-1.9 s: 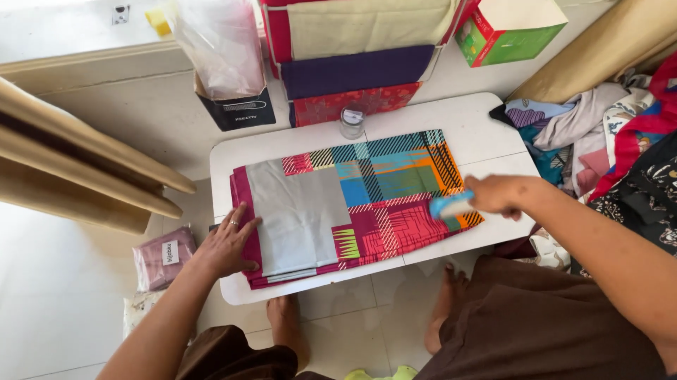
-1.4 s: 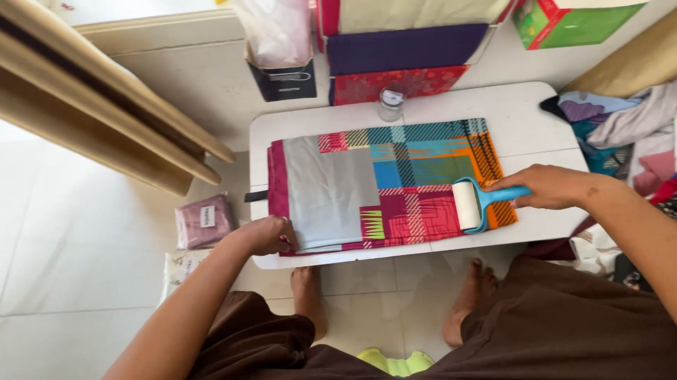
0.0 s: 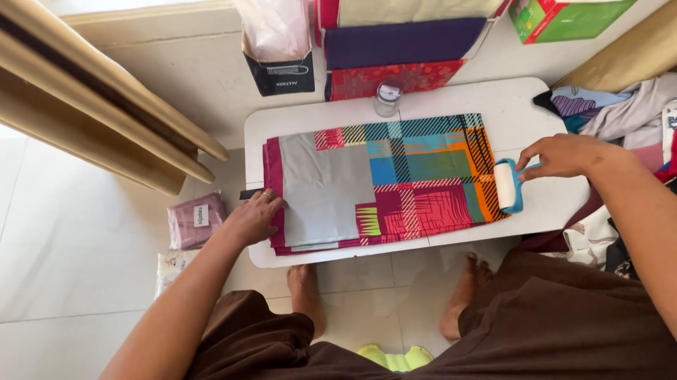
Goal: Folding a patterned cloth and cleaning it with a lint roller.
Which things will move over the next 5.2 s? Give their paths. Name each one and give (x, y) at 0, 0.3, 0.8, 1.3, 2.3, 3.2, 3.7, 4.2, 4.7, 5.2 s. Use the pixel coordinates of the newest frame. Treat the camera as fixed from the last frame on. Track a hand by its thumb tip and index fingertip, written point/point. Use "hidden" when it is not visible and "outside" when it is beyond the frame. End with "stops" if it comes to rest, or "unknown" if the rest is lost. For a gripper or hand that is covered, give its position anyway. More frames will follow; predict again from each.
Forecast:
blue lint roller: (514, 182) (440, 172) (490, 173) (439, 171) (344, 164) (431, 144) (274, 154) (385, 133) (511, 129) (469, 151)
left hand: (270, 229)/(282, 205) (268, 228)/(280, 205) (269, 229)/(280, 205) (272, 223)/(279, 205) (306, 248)/(315, 224) (290, 232)/(285, 198) (287, 233)/(288, 206) (292, 234)/(292, 210) (292, 231)/(290, 211) (290, 223)/(291, 211)
right hand: (520, 179)/(521, 171) (458, 172)/(453, 159) (509, 178)/(500, 165) (453, 175)/(448, 163) (358, 158)/(351, 152) (447, 143)/(439, 136) (287, 149)/(281, 142) (399, 129)/(396, 123) (528, 129)/(522, 118) (494, 156)/(495, 146)

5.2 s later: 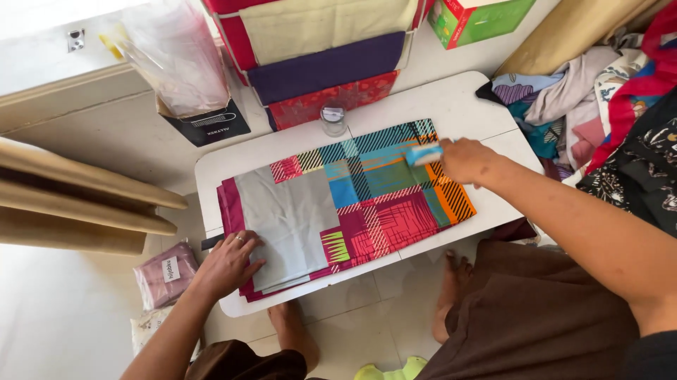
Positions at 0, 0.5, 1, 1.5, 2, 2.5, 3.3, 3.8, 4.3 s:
blue lint roller: (425, 155) (423, 150) (454, 224) (432, 212) (268, 255) (321, 240) (315, 204) (327, 210) (474, 165)
left hand: (260, 260)/(259, 248) (260, 256)/(259, 246) (261, 254)/(258, 243) (253, 281)/(253, 265) (218, 246)/(228, 239) (243, 273)/(242, 241) (244, 280)/(242, 246) stops
right hand: (448, 157)/(449, 146) (440, 161)/(437, 148) (464, 210)/(468, 210) (463, 207)/(440, 201) (288, 259)/(274, 245) (345, 241)/(333, 232) (333, 201)/(325, 189) (344, 203)/(331, 200) (489, 160)/(479, 151)

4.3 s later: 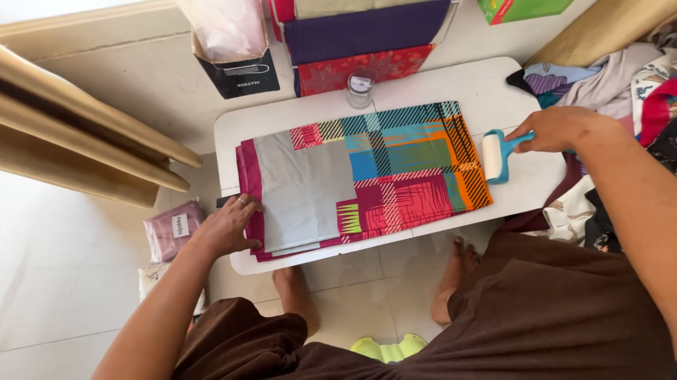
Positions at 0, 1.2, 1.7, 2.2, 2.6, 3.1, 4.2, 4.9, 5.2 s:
multicolored patterned cloth: (362, 179) (362, 179) (362, 179) (362, 179) (362, 179) (362, 179) (371, 187) (372, 174) (374, 192)
blue lint roller: (501, 152) (270, 151) (456, 123) outside outside outside stops
left hand: (254, 245)/(258, 208) (273, 250)/(279, 220) (278, 248)/(282, 220) (290, 229)/(288, 214) (289, 239)/(287, 213) (283, 251)/(278, 221) (311, 267)/(307, 243) (292, 235)/(289, 227) (309, 262)/(296, 234)
right hand: (518, 149)/(508, 139) (284, 144)/(274, 137) (469, 120)/(466, 112) outside outside outside (450, 242)/(445, 212) (459, 194)/(456, 193) (452, 224)/(453, 205)

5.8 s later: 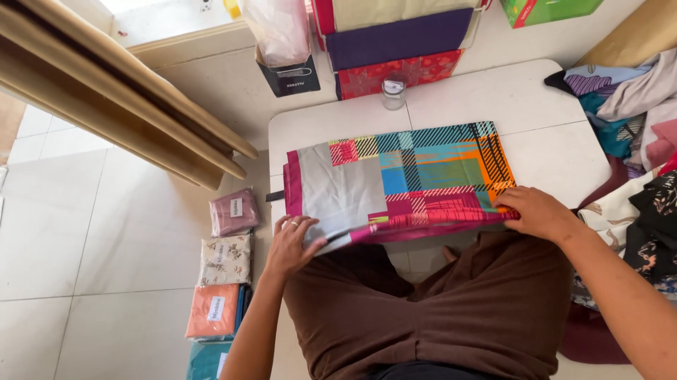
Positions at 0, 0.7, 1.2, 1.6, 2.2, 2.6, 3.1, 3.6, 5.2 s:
multicolored patterned cloth: (396, 186) (400, 195) (392, 172) (389, 165) (394, 186) (398, 185) (399, 180) stops
left hand: (326, 239)/(316, 221) (309, 167)/(318, 139) (302, 140)/(304, 131) (290, 156)/(293, 145) (297, 219)/(300, 217) (300, 236)/(303, 230) (345, 203)/(337, 179) (334, 187)/(328, 166) (319, 192)/(296, 170)
right hand: (509, 222)/(497, 205) (462, 141)/(450, 119) (466, 112)/(467, 105) (483, 112)/(479, 105) (515, 177)/(503, 172) (520, 192)/(502, 187) (445, 182)/(447, 150) (482, 159)/(487, 131) (597, 54)/(626, 27)

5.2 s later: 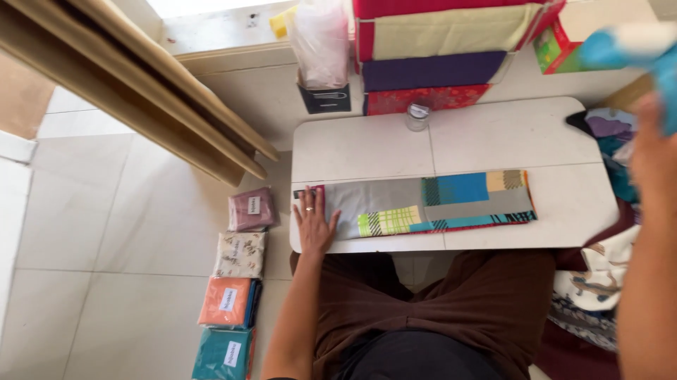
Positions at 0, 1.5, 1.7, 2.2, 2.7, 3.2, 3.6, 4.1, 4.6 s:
blue lint roller: (640, 53) (513, 206) (512, 205) (512, 205) (511, 205) (511, 202) (512, 203) (514, 187) (520, 210)
left hand: (341, 211)/(320, 188) (328, 199)/(323, 193) (324, 196)/(320, 192) (323, 198)/(320, 194) (322, 191)/(314, 191) (350, 215)/(344, 190) (354, 224)/(329, 191) (353, 226)/(332, 196) (332, 223)/(318, 203)
right hand: (629, 120)/(661, 100) (525, 222)/(529, 205) (523, 224)/(527, 207) (525, 223)/(528, 206) (525, 223)/(528, 206) (524, 222)/(528, 205) (524, 228)/(530, 210) (520, 206)/(522, 195) (548, 224)/(531, 204)

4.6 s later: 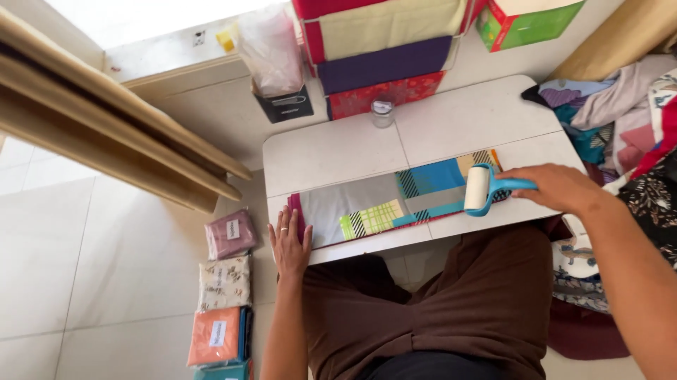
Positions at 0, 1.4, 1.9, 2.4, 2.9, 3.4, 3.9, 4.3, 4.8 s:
blue lint roller: (491, 187) (479, 191) (472, 178) (321, 191) (333, 188) (507, 173) (469, 153) (483, 196) (486, 164)
left hand: (311, 229)/(295, 211) (306, 234)/(304, 223) (315, 227)/(299, 209) (298, 228)/(282, 206) (303, 230)/(296, 207) (303, 228)/(298, 212) stops
right hand: (518, 196)/(500, 179) (499, 193)/(488, 183) (495, 182)/(482, 169) (333, 189)/(326, 182) (348, 184)/(339, 178) (528, 173)/(527, 162) (478, 157)/(479, 148) (504, 195)/(506, 189) (504, 166)/(506, 159)

